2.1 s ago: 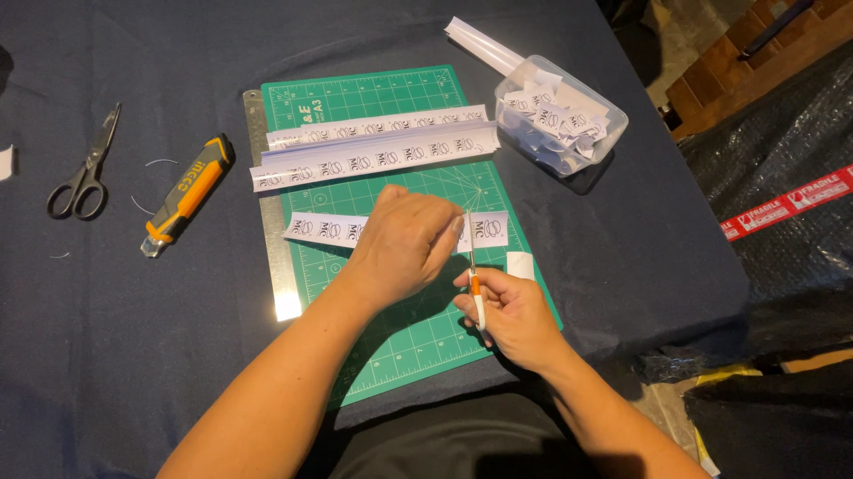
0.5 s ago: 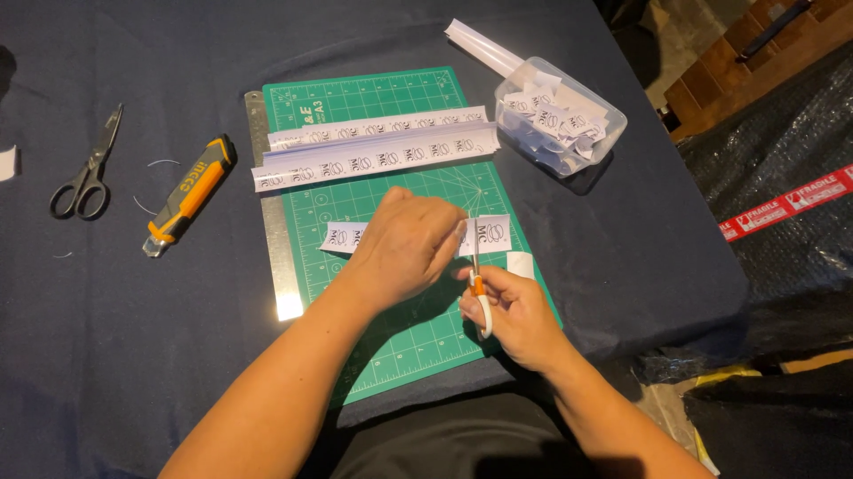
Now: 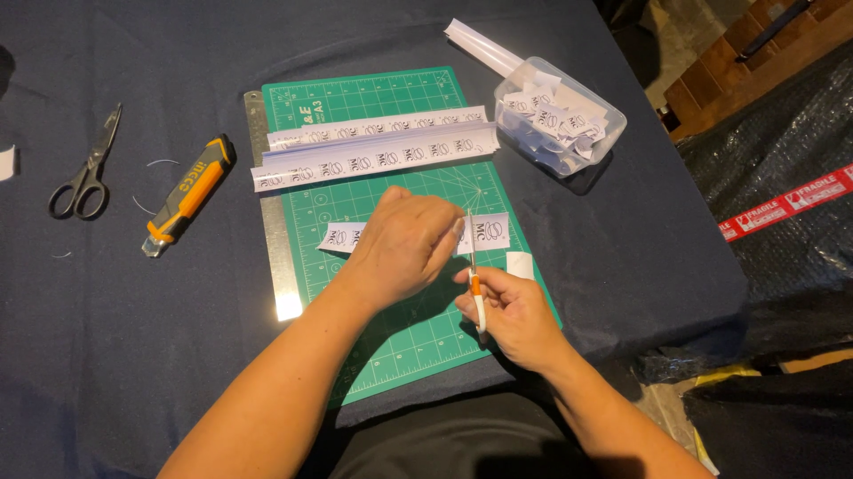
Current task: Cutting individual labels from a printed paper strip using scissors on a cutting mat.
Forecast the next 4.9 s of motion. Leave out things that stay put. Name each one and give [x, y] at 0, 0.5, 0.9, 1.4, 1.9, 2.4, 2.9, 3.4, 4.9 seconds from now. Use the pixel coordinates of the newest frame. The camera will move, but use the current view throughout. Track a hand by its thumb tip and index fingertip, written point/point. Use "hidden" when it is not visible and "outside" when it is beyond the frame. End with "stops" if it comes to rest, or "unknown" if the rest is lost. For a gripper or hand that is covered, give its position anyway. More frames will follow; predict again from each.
orange and white scissors: [475, 278] [474, 278] [506, 243] [491, 281] [467, 281] [466, 281] [465, 279] [463, 279] [522, 229]
printed label strip: [414, 234] [413, 234] [405, 242] [411, 236] [416, 242] [415, 240] [415, 240] [416, 241] [448, 229]
left hand: [462, 225]/[442, 242] [462, 225]/[442, 243] [473, 237]/[455, 247] [449, 222]/[432, 237] [451, 229]/[435, 242] [449, 228]/[437, 240] [445, 225]/[436, 240] [444, 221]/[436, 243] [442, 216]/[433, 231]
right hand: [460, 300]/[460, 277] [457, 301]/[458, 283] [471, 258]/[481, 233] [476, 302]/[469, 280] [450, 303]/[446, 282] [451, 301]/[444, 280] [449, 300]/[448, 280] [448, 299]/[447, 279] [498, 246]/[495, 234]

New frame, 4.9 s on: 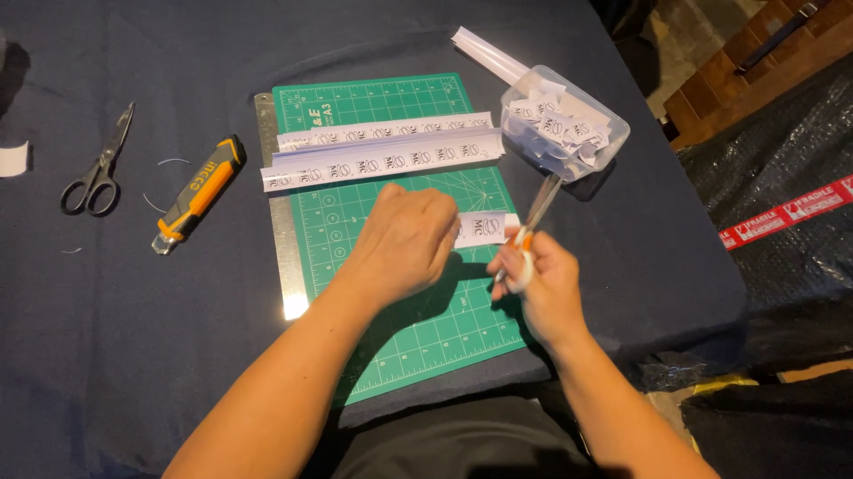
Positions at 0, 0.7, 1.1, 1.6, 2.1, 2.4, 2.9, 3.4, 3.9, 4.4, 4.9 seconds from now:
orange and white scissors: [528, 233] [477, 281] [475, 279] [474, 280] [475, 279] [512, 239] [496, 279] [473, 281] stops
printed label strip: [456, 232] [463, 238] [464, 237] [463, 236] [465, 236] [476, 245] [459, 230] [464, 237] stops
left hand: [451, 218]/[441, 233] [459, 228]/[445, 242] [459, 226]/[445, 241] [458, 222]/[447, 239] [458, 223]/[446, 240] [471, 241]/[457, 249] [451, 217]/[440, 234] [461, 226]/[446, 240] stops
right hand: [504, 249]/[501, 237] [459, 300]/[456, 278] [457, 300]/[458, 282] [456, 298]/[458, 283] [455, 299]/[458, 283] [477, 254]/[490, 229] [477, 298]/[473, 278] [455, 303]/[454, 282] [455, 301]/[452, 283] stops

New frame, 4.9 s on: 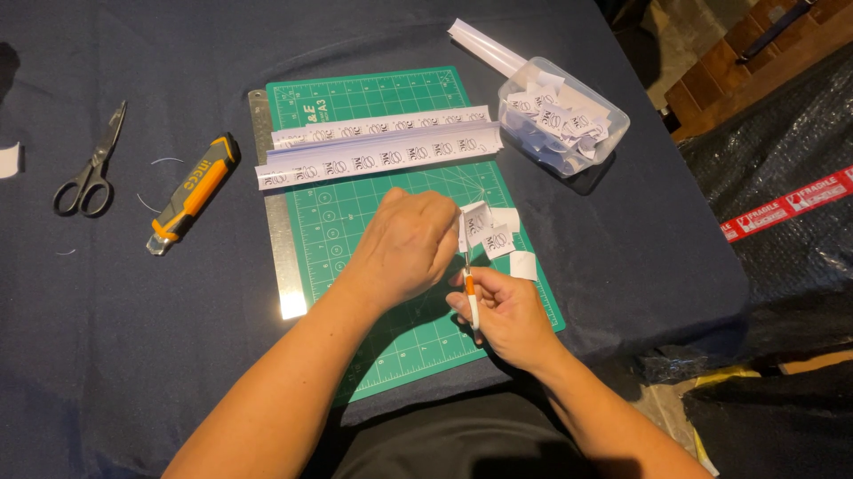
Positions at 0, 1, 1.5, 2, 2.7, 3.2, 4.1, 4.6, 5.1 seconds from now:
orange and white scissors: [468, 278] [501, 264] [484, 268] [483, 266] [479, 267] [483, 266] [590, 247] stops
printed label strip: [460, 234] [473, 213] [480, 222] [481, 222] [477, 223] [461, 222] hidden hidden hidden
bunch of cut paper labels: [497, 232] [497, 232] [497, 232] [497, 232] [497, 232] [497, 232] [527, 254] [502, 292] [474, 272]
left hand: [453, 220]/[440, 236] [462, 217]/[464, 220] [474, 224]/[471, 230] [477, 225]/[474, 230] [474, 224]/[472, 229] [465, 225]/[464, 231] [513, 276]/[513, 267] [518, 336]/[521, 291] [495, 353]/[491, 327]
right hand: [451, 299]/[451, 285] [481, 282]/[472, 264] [467, 286]/[462, 263] [462, 286]/[461, 264] [461, 285]/[464, 272] [463, 284]/[465, 272] [566, 256]/[565, 245] stops

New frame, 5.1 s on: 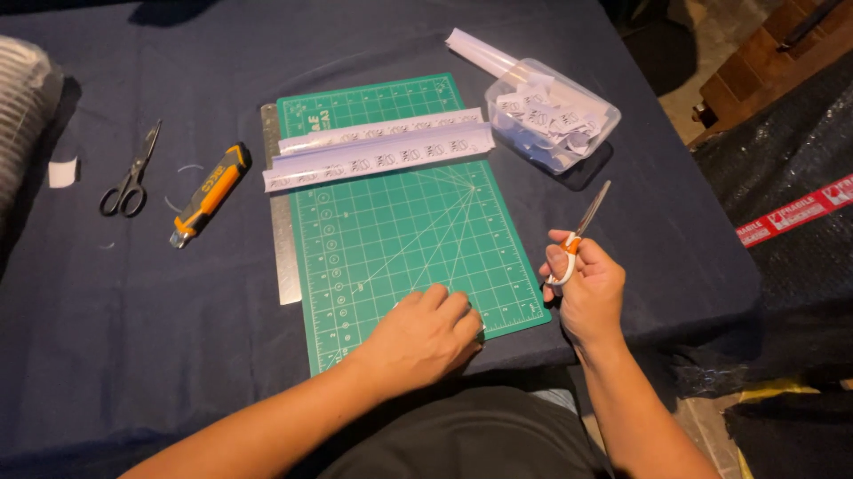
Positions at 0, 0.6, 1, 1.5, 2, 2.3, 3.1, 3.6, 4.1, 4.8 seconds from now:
bunch of cut paper labels: [449, 260] [419, 239] [529, 94] [550, 104] hidden hidden hidden hidden hidden hidden
small cut paper label: hidden [447, 238] [421, 261] [421, 261] [406, 277] [439, 234] [533, 111] [532, 180] [532, 180] [558, 199]
small cut paper label: hidden [373, 307] [373, 307] [373, 307] [373, 307] [373, 307] [373, 307] [373, 307] [372, 285] hidden
left hand: [473, 339]/[470, 314] [437, 237]/[430, 230] [534, 106]/[524, 99] [553, 106]/[551, 75] [411, 341]/[408, 284] [371, 310]/[357, 292] [539, 126]/[527, 115] [407, 241]/[394, 224] [373, 310]/[365, 303] [557, 206]/[547, 199]
right hand: [550, 247]/[552, 235] [550, 244]/[553, 233] [550, 250]/[552, 237] [549, 251]/[550, 238] [552, 251]/[553, 236] [550, 249]/[552, 235] [548, 252]/[544, 244] stops

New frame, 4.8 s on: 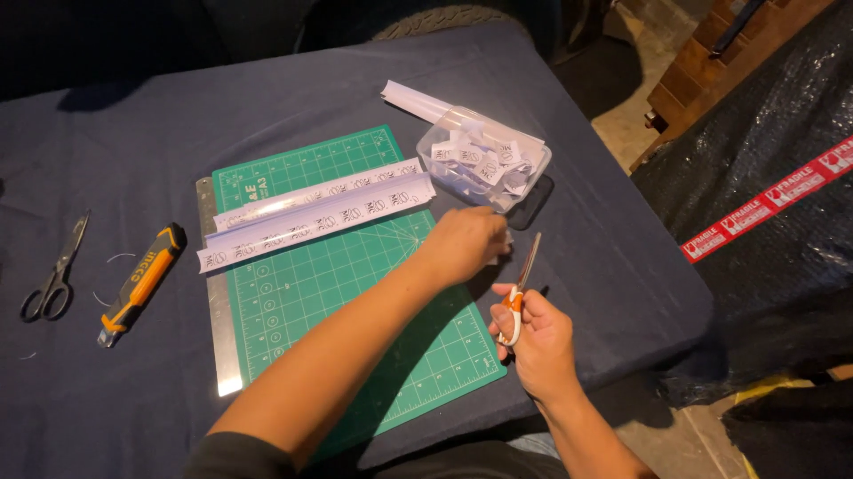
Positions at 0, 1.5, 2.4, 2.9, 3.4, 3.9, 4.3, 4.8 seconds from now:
orange and white scissors: [518, 293] [519, 284] [513, 285] [503, 286] [491, 290] [442, 319] [408, 341] [404, 336]
printed label strip: [320, 224] [308, 224] [318, 274] [315, 279] [287, 308] [235, 323] [215, 333] [223, 332]
printed label strip: hidden hidden hidden [312, 285] [216, 309] stops
left hand: [507, 247]/[496, 241] [364, 212]/[355, 217] [384, 270]/[374, 253] [374, 259]/[367, 262] [362, 258]/[359, 256] [349, 272]/[346, 283] [351, 281]/[342, 298] [362, 294]/[352, 306]
right hand: [496, 307]/[493, 293] [494, 300]/[495, 276] [488, 300]/[493, 276] [480, 302]/[485, 273] [473, 309]/[476, 276] [430, 349]/[429, 320] [396, 375]/[393, 329] [388, 366]/[384, 331]

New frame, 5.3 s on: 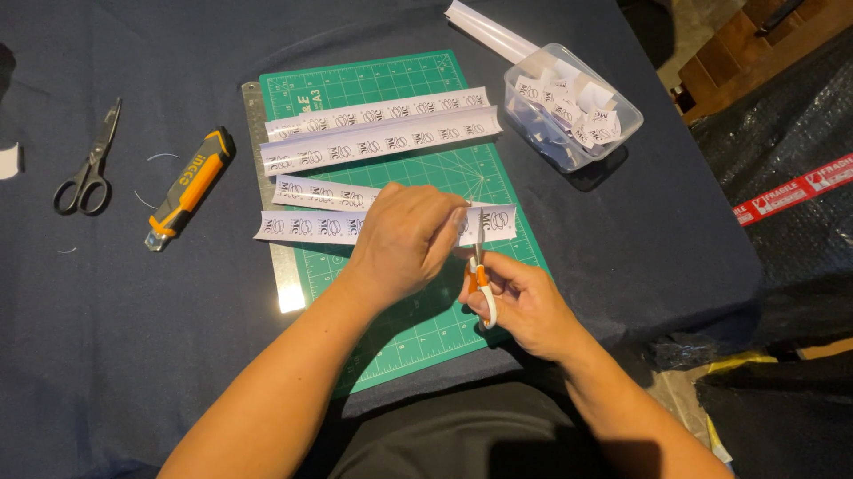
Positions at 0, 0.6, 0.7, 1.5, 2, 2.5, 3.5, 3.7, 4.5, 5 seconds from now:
orange and white scissors: [481, 270] [478, 269] [477, 269] [476, 267] [515, 221] [503, 263] [477, 270] [475, 268] [475, 269] [532, 211]
left hand: [463, 211]/[465, 213] [461, 210]/[465, 210] [462, 211]/[464, 211] [462, 208]/[461, 217] [474, 228]/[460, 234] [444, 206]/[431, 221] [457, 210]/[448, 229] [455, 208]/[446, 230] stops
right hand: [465, 297]/[456, 269] [462, 295]/[456, 259] [461, 296]/[457, 258] [463, 295]/[460, 257] [479, 243]/[491, 208] [485, 285]/[481, 275] [459, 298]/[455, 264] [459, 298]/[456, 266] [459, 296]/[458, 270] [495, 227]/[509, 200]

